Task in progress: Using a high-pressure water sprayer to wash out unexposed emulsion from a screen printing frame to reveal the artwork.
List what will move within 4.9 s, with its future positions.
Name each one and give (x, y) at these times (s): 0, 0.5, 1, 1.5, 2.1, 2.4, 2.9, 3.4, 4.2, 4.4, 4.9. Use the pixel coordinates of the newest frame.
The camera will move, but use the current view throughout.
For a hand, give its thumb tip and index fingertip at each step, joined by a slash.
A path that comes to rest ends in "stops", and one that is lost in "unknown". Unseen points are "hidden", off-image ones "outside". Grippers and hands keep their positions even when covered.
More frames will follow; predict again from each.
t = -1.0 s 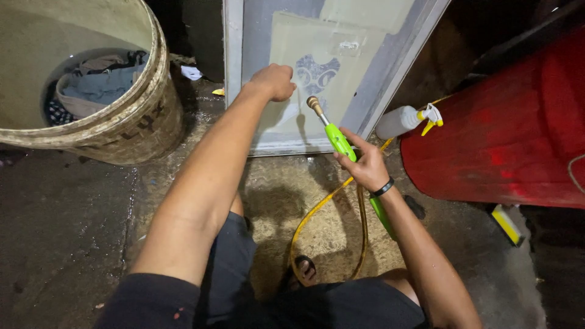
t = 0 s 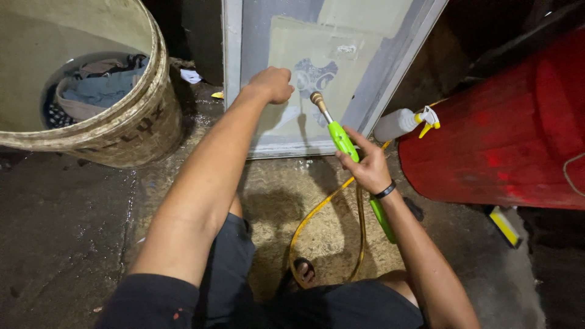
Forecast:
green spray wand with brass nozzle and yellow hose: (349, 152) (355, 151) (356, 151) (355, 153) (355, 155) (356, 154) (366, 151) (367, 151) (371, 153) (362, 155) (356, 157)
right hand: (339, 153)/(346, 125) (344, 150)/(353, 123) (346, 150)/(356, 122) (344, 153)/(351, 126) (343, 154)/(351, 128) (346, 152)/(354, 127) (352, 147)/(364, 120) (356, 147)/(367, 122) (358, 150)/(370, 123) (349, 154)/(359, 127) (344, 156)/(353, 128)

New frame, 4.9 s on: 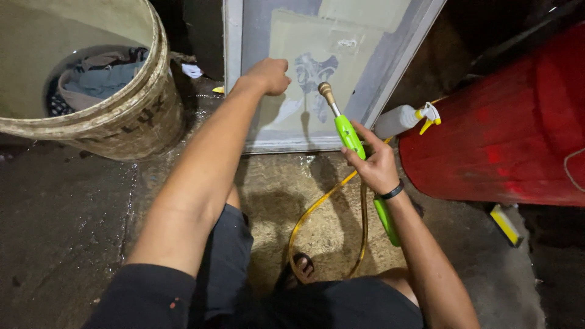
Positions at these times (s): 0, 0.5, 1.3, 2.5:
green spray wand with brass nozzle and yellow hose: (356, 149) (356, 146) (350, 149) (359, 182)
left hand: (288, 78)/(284, 74) (282, 77)/(278, 72) (284, 76)/(279, 70) (263, 150)/(268, 144)
right hand: (344, 149)/(352, 120) (344, 144)/(352, 116) (338, 148)/(346, 120) (346, 188)/(351, 161)

